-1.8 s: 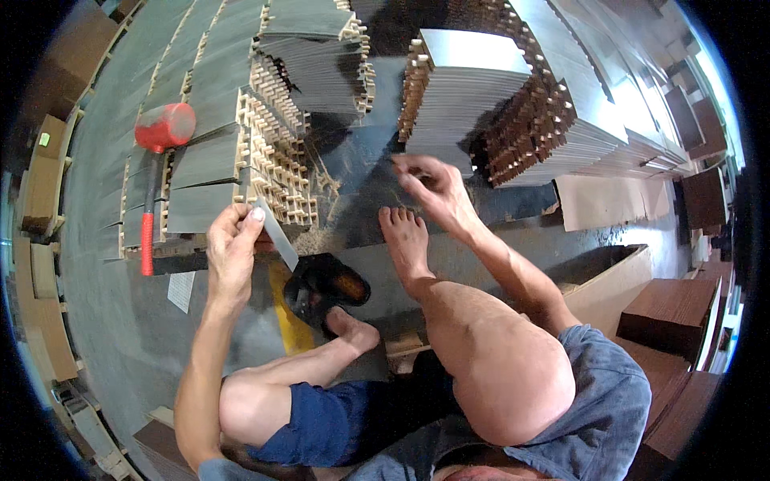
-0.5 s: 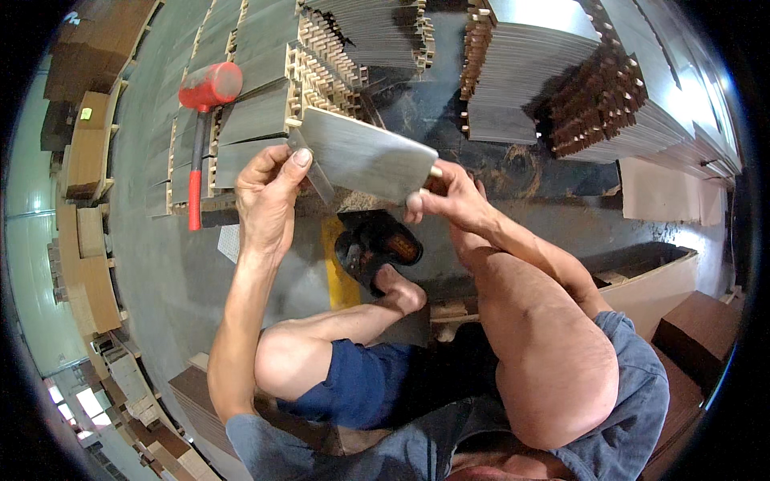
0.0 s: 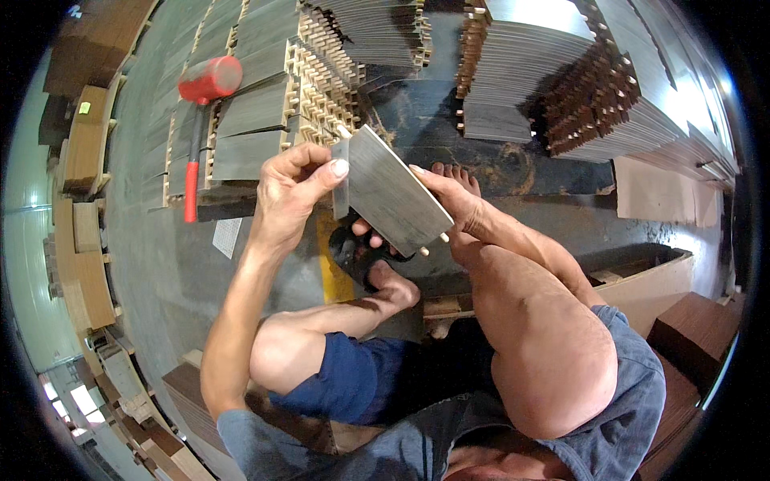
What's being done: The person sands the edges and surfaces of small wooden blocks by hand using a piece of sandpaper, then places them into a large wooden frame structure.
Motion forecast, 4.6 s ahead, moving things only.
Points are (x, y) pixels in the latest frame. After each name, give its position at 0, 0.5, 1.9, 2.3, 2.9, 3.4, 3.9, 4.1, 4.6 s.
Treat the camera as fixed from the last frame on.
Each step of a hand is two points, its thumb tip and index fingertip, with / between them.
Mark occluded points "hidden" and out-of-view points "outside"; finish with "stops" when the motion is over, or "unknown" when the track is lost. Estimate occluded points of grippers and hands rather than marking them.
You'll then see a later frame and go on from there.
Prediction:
thin metal scraper blade: (340, 180) (327, 130) (336, 169) (331, 162) (328, 114) (324, 113) (321, 113) (319, 112) (310, 136)
grey wooden panels with dowels: (391, 192) (385, 182) (370, 158) (383, 160) (394, 164) (385, 160) (385, 141) (383, 165) (389, 141)
left hand: (344, 163)/(341, 163) (321, 139)/(317, 132) (339, 147)/(336, 144) (330, 142)/(329, 138) (325, 124)/(322, 120) (359, 158)/(358, 147) (403, 212)/(409, 208) (321, 129)/(320, 121) (416, 219)/(422, 215)
right hand: (416, 156)/(368, 184) (412, 140)/(361, 167) (373, 181)/(380, 120) (423, 135)/(379, 124) (425, 141)/(381, 155) (418, 136)/(383, 150) (417, 125)/(382, 137) (410, 138)/(373, 152) (414, 129)/(381, 142)

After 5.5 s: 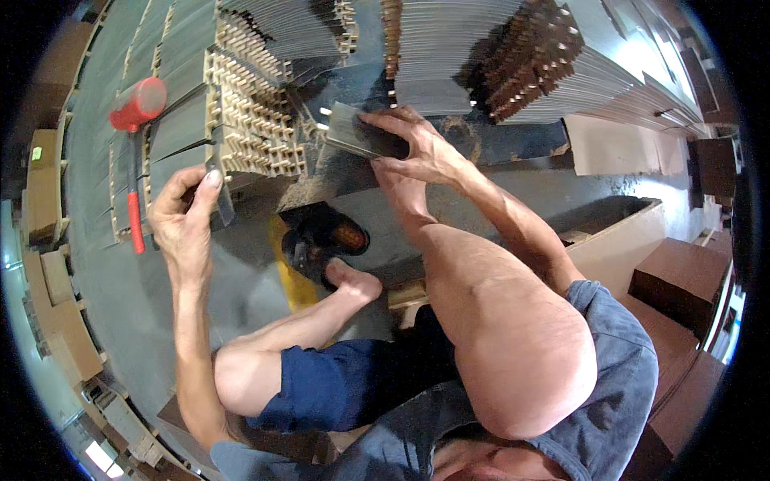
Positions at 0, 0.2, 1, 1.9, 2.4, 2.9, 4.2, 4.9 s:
thin metal scraper blade: (220, 195) (223, 193) (228, 194) (243, 176) (253, 187) (239, 161) (233, 165) (230, 170)
grey wooden panels with dowels: (363, 132) (420, 112) (433, 98) stops
grey wooden panels with dowels: hidden hidden hidden outside outside (284, 83) (262, 137) (296, 165)
left hand: (214, 177)/(214, 174) (216, 175)/(216, 171) (223, 178)/(224, 175) (241, 180)/(244, 184) (245, 186)/(247, 189) (236, 165)/(236, 158) (236, 149)/(235, 144) (222, 148)/(221, 142)
right hand: (383, 163)/(369, 117) (430, 136)/(414, 98) (442, 112)/(422, 89) (268, 12)/outside (284, 8)/outside (305, 61)/(279, 85) (287, 172)/(288, 107) (319, 130)/(276, 161)

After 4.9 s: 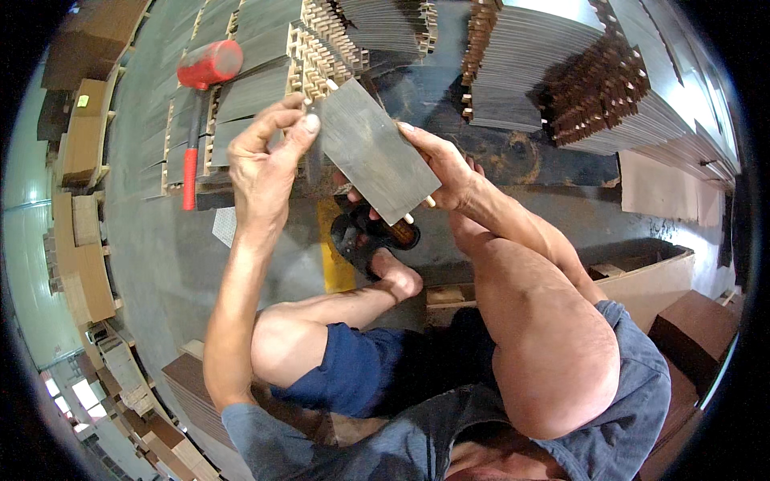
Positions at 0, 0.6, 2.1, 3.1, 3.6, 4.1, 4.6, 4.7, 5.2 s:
thin metal scraper blade: (313, 142) hidden hidden (317, 182) (303, 171) (306, 174) (308, 176) (310, 175) (323, 146)
grey wooden panels with dowels: (377, 150) (371, 155) (382, 127) (382, 180) (381, 148) (504, 114) (504, 111) (506, 111) (498, 110)
left hand: (309, 119)/(308, 114) (349, 138)/(352, 126) (351, 157)/(353, 151) (314, 165)/(313, 159) (299, 148)/(303, 141) (306, 153)/(308, 147) (307, 155)/(311, 152) (308, 154)/(314, 153) (317, 151)/(320, 147)
right hand: (404, 122)/(353, 144) (393, 121)/(358, 148) (411, 101)/(363, 123) (377, 158)/(351, 174) (389, 192)/(384, 118) (513, 147)/(510, 96) (517, 129)/(502, 100) (519, 128)/(507, 98) (426, 78)/(415, 47)

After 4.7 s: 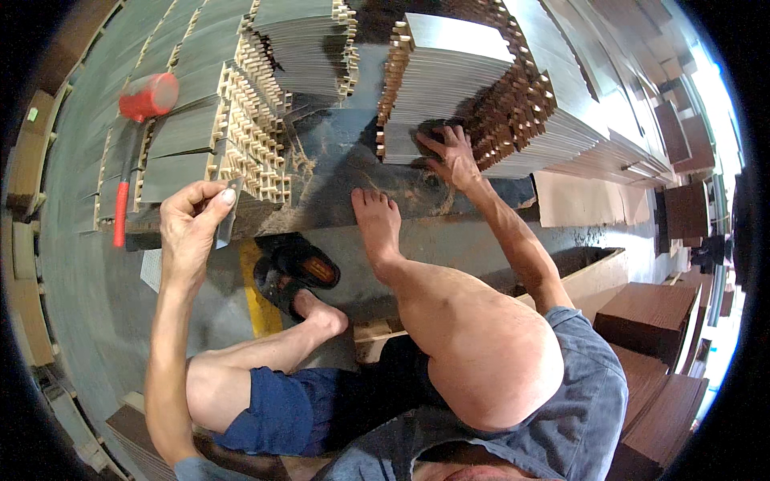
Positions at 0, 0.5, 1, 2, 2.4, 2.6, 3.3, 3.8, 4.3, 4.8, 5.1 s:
thin metal scraper blade: (229, 214) (241, 186) (254, 194) (226, 151) (221, 155) (235, 157) hidden hidden (225, 188) (233, 196) (214, 158)
grey wooden panels with dowels: hidden hidden (291, 9) (292, 174) (281, 185) (284, 182) (275, 163) (274, 207) (274, 164) (270, 189) (274, 189)
left hand: (227, 193)/(232, 193) (235, 190)/(238, 187) (246, 208)/(247, 196) (218, 165)/(218, 154) (214, 166)/(216, 154) (229, 175)/(230, 163) (285, 216)/(291, 201) (241, 173)/(241, 158) (228, 175)/(227, 165) (232, 177)/(230, 170) (210, 166)/(210, 160)
right hand: (429, 163)/(417, 134) (339, 120)/(330, 90) (296, 31)/outside (320, 150)/(282, 176) (309, 157)/(267, 185) (311, 153)/(271, 181) (306, 143)/(270, 169) (289, 170)/(268, 195) (283, 174)/(276, 146) (304, 160)/(270, 182) (303, 171)/(267, 193)

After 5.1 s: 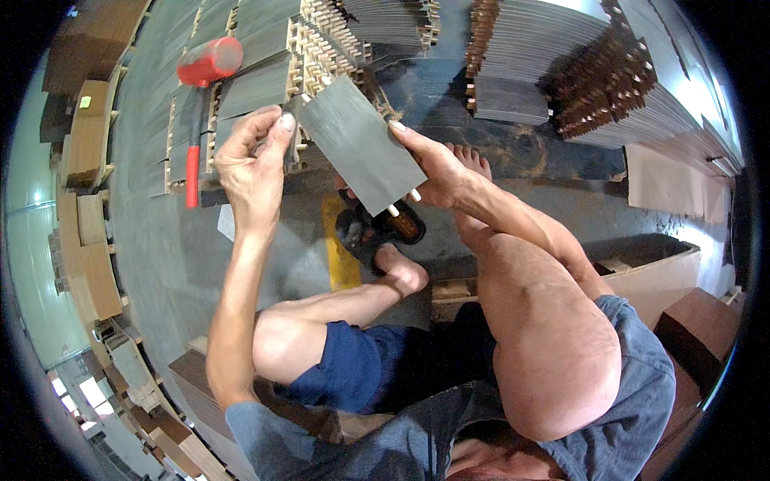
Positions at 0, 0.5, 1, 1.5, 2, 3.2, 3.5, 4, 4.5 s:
thin metal scraper blade: (290, 114) (318, 117) (345, 129) (428, 217) (301, 169) (307, 174) (309, 164) hidden hidden
grey wooden panels with dowels: (360, 144) (352, 139) (361, 122) (361, 121) (362, 161) (508, 101) stops
left hand: (287, 124)/(286, 117) (310, 131)/(312, 120) (336, 144)/(335, 135) (401, 214)/(408, 207) (300, 148)/(298, 140) (311, 157)/(312, 156) (310, 152)/(311, 157) (343, 166)/(338, 159) (363, 152)/(356, 145)
right hand: (391, 126)/(351, 148) (386, 112)/(354, 137) (396, 98)/(355, 125) (394, 104)/(354, 125) (379, 136)/(354, 141) (524, 125)/(507, 92) (520, 122)/(510, 89) (520, 246)/(495, 225) (595, 234)/(574, 224)

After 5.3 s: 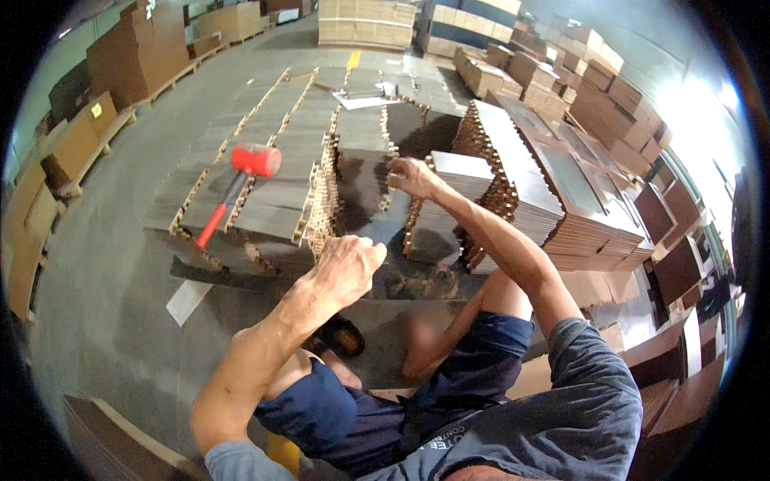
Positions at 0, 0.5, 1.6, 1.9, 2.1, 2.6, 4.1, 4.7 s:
thin metal scraper blade: hidden hidden hidden (347, 209) (336, 193) (367, 183) hidden (364, 222)
grey wooden panels with dowels: (363, 144) (363, 144) (368, 168) (378, 235) (376, 211) (392, 215) (392, 221) (384, 227)
left hand: (370, 262)/(369, 259) (337, 277)/(342, 271) (346, 251)/(344, 251) (340, 215)/(339, 211) (330, 199)/(330, 195) (363, 188)/(362, 184) (429, 267)/(437, 261) (363, 212)/(361, 205)
right hand: (390, 183)/(391, 166) (383, 166)/(387, 142) (369, 182)/(383, 195) (401, 216)/(372, 239) (408, 194)/(371, 209) (417, 203)/(382, 216) (418, 216)/(391, 230) (415, 227)/(398, 215)

